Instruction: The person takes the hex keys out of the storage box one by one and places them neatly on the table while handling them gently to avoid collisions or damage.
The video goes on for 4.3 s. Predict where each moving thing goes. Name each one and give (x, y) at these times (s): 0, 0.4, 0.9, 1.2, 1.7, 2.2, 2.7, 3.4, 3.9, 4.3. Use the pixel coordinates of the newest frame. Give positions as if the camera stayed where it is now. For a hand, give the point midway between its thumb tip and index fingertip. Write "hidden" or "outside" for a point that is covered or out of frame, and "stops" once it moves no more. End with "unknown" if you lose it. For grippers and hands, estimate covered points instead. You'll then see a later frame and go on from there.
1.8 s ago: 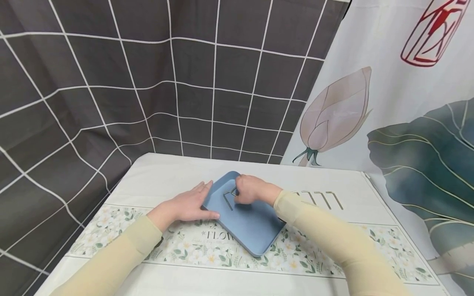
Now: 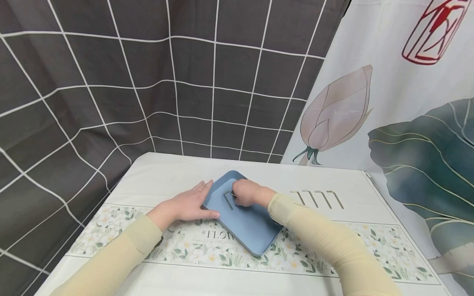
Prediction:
silver L-shaped hex key: (233, 194) (234, 192) (239, 186) (248, 183) (258, 180) (272, 180) (285, 180) (301, 184) (313, 185) (325, 187)
right hand: (240, 201) (240, 200) (245, 191) (255, 188) (267, 186) (282, 186) (296, 187) (310, 191) (322, 192) (336, 195)

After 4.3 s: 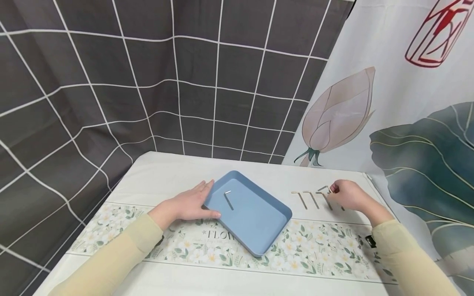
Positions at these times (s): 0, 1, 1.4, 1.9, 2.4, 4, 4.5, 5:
silver L-shaped hex key: (327, 188) (345, 191) (349, 193) (349, 194) (349, 194) (347, 194) (354, 203) (354, 203)
right hand: (337, 197) (354, 200) (358, 201) (359, 202) (359, 203) (359, 203) (355, 197) (344, 186)

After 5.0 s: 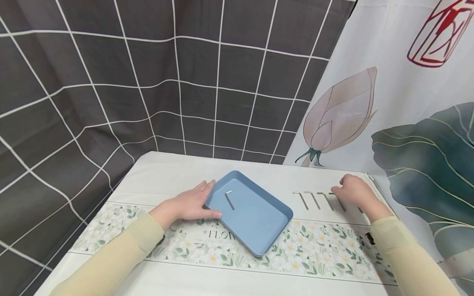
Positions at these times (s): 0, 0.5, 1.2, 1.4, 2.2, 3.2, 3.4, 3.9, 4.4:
right hand: (346, 187) (335, 183) (314, 180) (308, 180) (288, 182) (262, 184) (256, 185) (246, 186) (237, 188)

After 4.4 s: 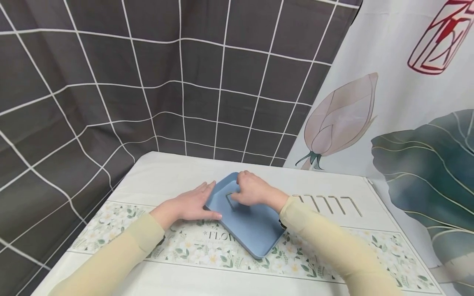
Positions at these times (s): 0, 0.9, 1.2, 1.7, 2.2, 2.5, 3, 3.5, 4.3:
silver L-shaped hex key: (230, 201) (230, 201) (228, 196) (228, 197) hidden hidden hidden (231, 198) (237, 193)
right hand: (238, 190) (232, 198) (230, 200) (230, 205) (229, 204) (229, 202) (229, 204) (234, 204) (243, 199)

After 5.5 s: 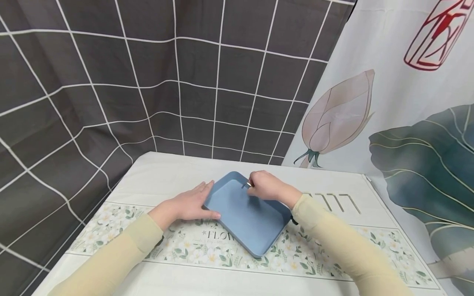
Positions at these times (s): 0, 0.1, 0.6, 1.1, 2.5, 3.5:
silver L-shaped hex key: (247, 184) (250, 184) (259, 182) (266, 181) (293, 184) (312, 187)
right hand: (255, 190) (257, 190) (267, 188) (276, 187) (301, 190) (321, 193)

